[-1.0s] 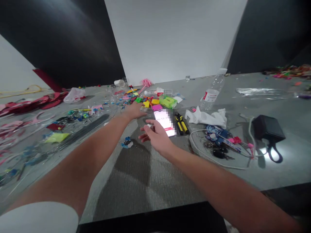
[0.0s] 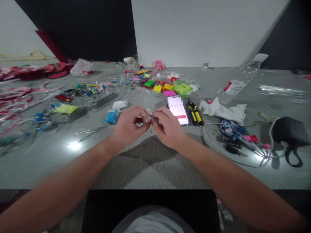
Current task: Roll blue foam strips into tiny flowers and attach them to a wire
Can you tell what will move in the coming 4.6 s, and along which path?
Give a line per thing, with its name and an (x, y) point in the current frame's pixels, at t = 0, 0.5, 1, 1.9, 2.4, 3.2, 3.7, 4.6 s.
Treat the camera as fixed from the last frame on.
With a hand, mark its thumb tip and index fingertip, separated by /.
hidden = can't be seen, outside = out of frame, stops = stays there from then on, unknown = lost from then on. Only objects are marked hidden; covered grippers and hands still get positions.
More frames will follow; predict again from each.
small white clay lump: (167, 115) (164, 121) (164, 122) (163, 126) (162, 124) (165, 121) (164, 120) (163, 119)
small clear plastic bag: (148, 116) (151, 117) (149, 122) (150, 118) (152, 116) (154, 110) (152, 109) (152, 109)
left hand: (150, 124)/(146, 124) (153, 118)/(147, 117) (148, 120)/(146, 113) (150, 124)/(142, 120) (151, 120)/(150, 115) (147, 111)/(146, 109) (145, 108)/(143, 109) (148, 115)/(145, 109)
right hand: (154, 121)/(149, 120) (159, 120)/(154, 111) (151, 124)/(154, 118) (158, 118)/(154, 123) (161, 116)/(156, 120) (165, 112)/(159, 111) (164, 114)/(163, 108) (157, 119)/(157, 105)

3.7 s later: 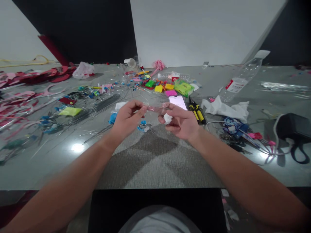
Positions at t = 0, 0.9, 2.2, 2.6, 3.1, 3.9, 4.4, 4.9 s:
small white clay lump: (167, 118) (166, 118) (166, 118) (166, 109) (159, 112) (158, 117) (153, 119) (154, 119)
small clear plastic bag: (155, 108) (155, 108) (154, 116) (155, 114) (154, 115) (155, 117) (153, 119) (153, 119)
left hand: (148, 108)/(146, 109) (150, 114)/(148, 109) (159, 126)/(156, 111) (160, 126)/(156, 111) (160, 124)/(155, 110) (160, 126)/(157, 114) (158, 125)/(156, 114) (157, 124)/(156, 114)
right hand: (167, 113)/(166, 108) (160, 118)/(160, 104) (162, 112)/(162, 112) (161, 110)/(163, 106) (159, 115)/(159, 107) (157, 119)/(158, 115) (158, 117)/(156, 119) (157, 113)/(159, 114)

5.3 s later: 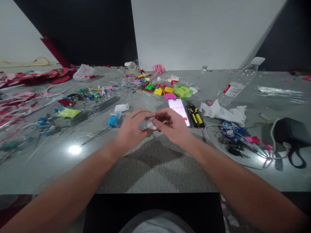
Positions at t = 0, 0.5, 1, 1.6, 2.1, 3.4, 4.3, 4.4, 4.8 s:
small white clay lump: (151, 125) (149, 129) (149, 128) (144, 119) (145, 125) (147, 120) (146, 129) (146, 128) (144, 125)
small clear plastic bag: (151, 124) (149, 129) (149, 128) (146, 119) (146, 125) (148, 119) (147, 129) (146, 128) (145, 125)
left hand: (155, 126)/(155, 117) (151, 128)/(150, 129) (148, 130)/(147, 130) (151, 124)/(144, 126) (149, 129)/(149, 131) (150, 118)/(152, 115) (155, 137)/(156, 133) (155, 134)/(155, 133) (155, 132)/(155, 128)
right hand: (153, 122)/(156, 117) (150, 127)/(154, 126) (148, 131)/(152, 125) (154, 123)/(152, 118) (153, 132)/(153, 130) (152, 125)/(151, 123) (155, 134)/(145, 131) (155, 135)/(146, 130) (154, 135)/(145, 128)

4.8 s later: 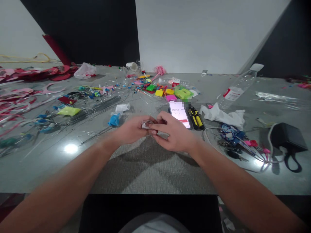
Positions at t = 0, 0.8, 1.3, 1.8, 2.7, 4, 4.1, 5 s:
left hand: (156, 132)/(156, 129) (155, 133)/(152, 130) (155, 133)/(151, 130) (153, 131)/(149, 130) (149, 122)/(150, 122) (155, 129)/(156, 131) (153, 128)/(155, 130) (153, 131)/(157, 128)
right hand: (156, 136)/(147, 128) (157, 137)/(148, 128) (155, 139)/(145, 127) (155, 139)/(147, 130) (152, 135)/(147, 122) (158, 130)/(152, 123) (159, 132)/(153, 122) (157, 133)/(151, 129)

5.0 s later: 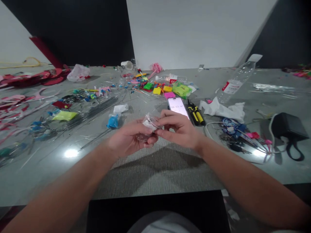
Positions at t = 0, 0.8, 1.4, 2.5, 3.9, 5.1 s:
small white clay lump: (149, 124) (151, 120) (152, 122) (154, 129) (154, 126) (138, 102)
small clear plastic bag: (150, 122) (151, 118) (153, 122) (154, 127) (154, 124) (139, 102)
left hand: (155, 131)/(159, 128) (159, 123)/(156, 121) (155, 116)/(152, 118) (155, 123)/(154, 122) (153, 120)/(151, 119) (138, 98)/(137, 98)
right hand: (159, 133)/(152, 129) (159, 118)/(160, 116) (159, 119)/(163, 115) (159, 125)/(161, 116) (159, 119)/(161, 122) (161, 119)/(155, 113)

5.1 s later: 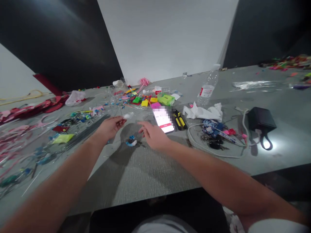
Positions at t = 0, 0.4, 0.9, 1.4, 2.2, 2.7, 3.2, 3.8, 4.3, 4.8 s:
packet of white clay: (112, 125) (112, 125) (111, 126) (114, 128) (119, 125) (126, 129) (129, 131) (129, 135) stops
left hand: (124, 114)/(125, 113) (124, 123)/(123, 121) (114, 129)/(114, 127) (114, 128)/(113, 123) (120, 128)/(117, 122) (129, 133)/(125, 126) (132, 134)/(132, 128) (131, 138)/(132, 134) (132, 138)/(128, 135) (132, 141)/(130, 136)
right hand: (143, 131)/(137, 126) (139, 144)/(141, 141) (142, 134)/(143, 135) (143, 131)/(141, 132) (140, 130)/(139, 131) (135, 134)/(133, 130) (137, 134)/(134, 135) (134, 135)/(133, 133) (136, 136)/(134, 136) (133, 140)/(132, 140)

